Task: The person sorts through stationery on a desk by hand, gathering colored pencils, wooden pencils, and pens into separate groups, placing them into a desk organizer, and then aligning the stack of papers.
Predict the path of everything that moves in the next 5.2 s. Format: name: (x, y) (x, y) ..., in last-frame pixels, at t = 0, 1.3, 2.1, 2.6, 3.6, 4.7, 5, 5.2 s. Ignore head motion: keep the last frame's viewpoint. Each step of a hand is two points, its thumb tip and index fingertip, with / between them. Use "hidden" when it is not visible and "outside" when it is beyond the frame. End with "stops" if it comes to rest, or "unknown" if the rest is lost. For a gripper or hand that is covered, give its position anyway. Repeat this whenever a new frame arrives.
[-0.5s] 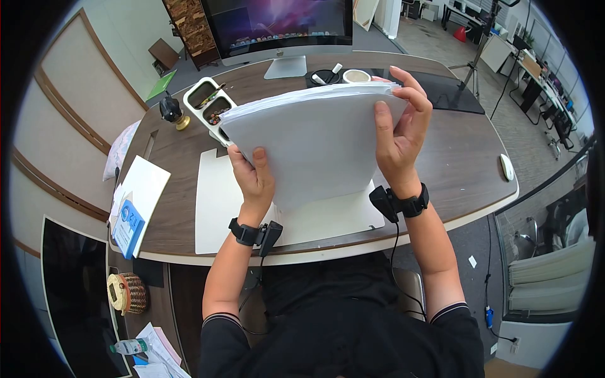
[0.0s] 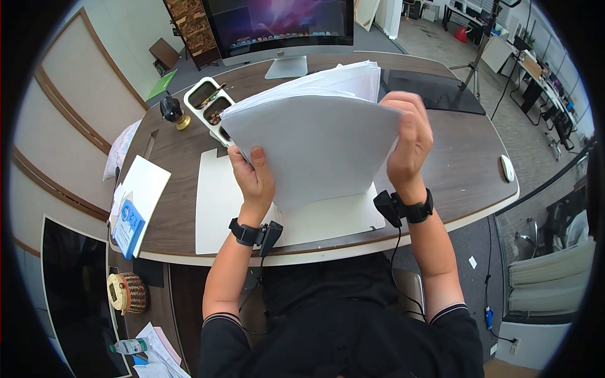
right hand: (402, 112)/(383, 110) (366, 92)/(374, 73) (368, 90)/(381, 74) (378, 87)/(375, 84) (370, 95)/(368, 83) (376, 120)/(373, 105) (360, 126)/(360, 115) (362, 129)/(357, 122)

